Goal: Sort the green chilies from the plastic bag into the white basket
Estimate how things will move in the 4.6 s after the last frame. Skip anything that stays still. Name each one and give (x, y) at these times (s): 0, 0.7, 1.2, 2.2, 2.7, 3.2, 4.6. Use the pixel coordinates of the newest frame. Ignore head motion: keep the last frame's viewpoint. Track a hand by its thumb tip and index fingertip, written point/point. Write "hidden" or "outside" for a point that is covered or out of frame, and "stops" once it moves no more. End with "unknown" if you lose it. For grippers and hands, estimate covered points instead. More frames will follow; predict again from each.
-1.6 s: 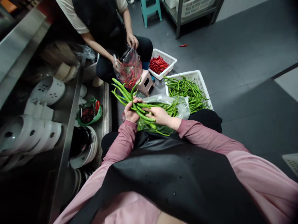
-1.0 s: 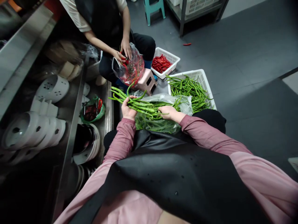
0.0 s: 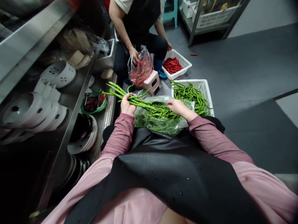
bunch of green chilies: (129, 98) (133, 99) (138, 100) (154, 92) (201, 75) (189, 87) hidden
left hand: (130, 93)/(129, 95) (137, 96)/(136, 96) (143, 96)/(143, 98) (164, 98)/(163, 95) (171, 107)/(171, 107) (151, 125)/(151, 124) (165, 138)/(166, 127)
right hand: (166, 104)/(166, 104) (167, 101)/(164, 105) (153, 117)/(157, 116) (156, 111)/(156, 92) (200, 82)/(202, 76) (178, 94)/(176, 91) (172, 139)/(174, 140)

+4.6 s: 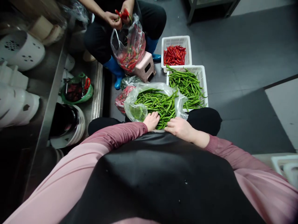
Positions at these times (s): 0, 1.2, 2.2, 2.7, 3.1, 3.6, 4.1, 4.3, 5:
bunch of green chilies: hidden (156, 102) (156, 102) (156, 103) (159, 100) (155, 98) (153, 98) (156, 98) (161, 98)
left hand: (159, 128)/(160, 117) (161, 109)/(159, 100) (148, 107)/(151, 104) (153, 106)/(152, 98) (158, 109)/(157, 95) (153, 102)/(151, 96) (152, 103)/(151, 97) (154, 106)/(153, 98) unknown
right hand: (166, 130)/(167, 131) (158, 115)/(155, 92) (164, 107)/(162, 100) (162, 109)/(160, 101) (160, 109)/(158, 101) (164, 106)/(166, 98) (165, 105)/(164, 99) (161, 104)/(161, 101) (155, 105)/(160, 95)

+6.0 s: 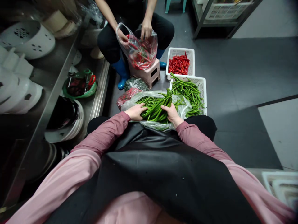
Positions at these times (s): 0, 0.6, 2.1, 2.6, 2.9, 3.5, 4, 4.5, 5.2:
bunch of green chilies: (160, 107) (165, 88) (161, 95) (163, 93) (163, 95) (168, 93) (131, 74) (136, 86) (141, 89)
left hand: (142, 119)/(148, 109) (169, 105)/(170, 91) (166, 109)/(171, 102) (169, 109)/(170, 102) (166, 112)/(170, 104) (170, 111)/(173, 103) (124, 63)/(133, 66) (124, 70)/(135, 74) (135, 75)/(143, 79)
right hand: (161, 107)/(164, 102) (160, 89)/(162, 79) (167, 78)/(166, 74) (188, 61)/(162, 75) (167, 61)/(159, 69) (169, 64)/(169, 63) (168, 95)/(170, 92) (166, 97)/(163, 102) unknown

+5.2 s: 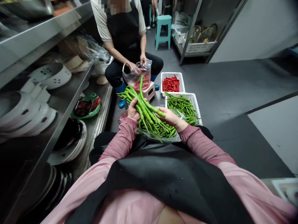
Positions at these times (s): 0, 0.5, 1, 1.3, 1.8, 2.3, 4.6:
bunch of green chilies: (141, 107) (141, 108) (136, 108) (135, 108) (133, 107) (138, 109) (141, 107)
left hand: (136, 96)/(142, 99) (136, 97)/(143, 100) (121, 96)/(133, 97) (121, 96)/(132, 96) (121, 96)/(131, 97) (126, 97)/(136, 100) (137, 98)/(139, 99)

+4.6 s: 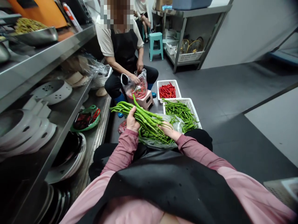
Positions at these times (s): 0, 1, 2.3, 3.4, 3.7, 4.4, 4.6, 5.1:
bunch of green chilies: (139, 115) (138, 116) (136, 117) (134, 112) (136, 114) (134, 112) (136, 110) (137, 108)
left hand: (135, 106)/(137, 107) (135, 107)/(137, 108) (133, 109)/(132, 110) (135, 104)/(134, 106) (137, 106)/(136, 107) (137, 105)/(136, 107) (140, 105)/(139, 106) (137, 100)/(137, 101)
right hand: (156, 124)/(158, 128) (156, 126)/(158, 127) (162, 138)/(160, 131) (151, 119)/(152, 119) (149, 129)/(150, 130) (146, 121)/(149, 125) (146, 132)/(149, 135) (156, 120)/(156, 121)

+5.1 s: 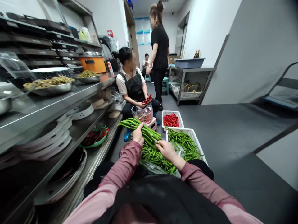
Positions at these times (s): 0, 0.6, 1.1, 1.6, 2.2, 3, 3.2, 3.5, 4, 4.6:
left hand: (143, 124)/(142, 125) (144, 125)/(142, 125) (142, 123)/(141, 124) (141, 118)/(141, 119) (144, 120)/(144, 121) (146, 122)/(146, 122) (144, 122)/(144, 122) (143, 122)/(144, 122) (140, 121)/(142, 121) unknown
right hand: (157, 144)/(157, 144) (156, 147)/(158, 154) (159, 143)/(161, 148) (158, 141)/(160, 142) (153, 146)/(153, 149) (149, 148)/(151, 152) (150, 148)/(150, 153) (152, 147)/(151, 152) (154, 143)/(155, 146) (158, 139)/(157, 143)

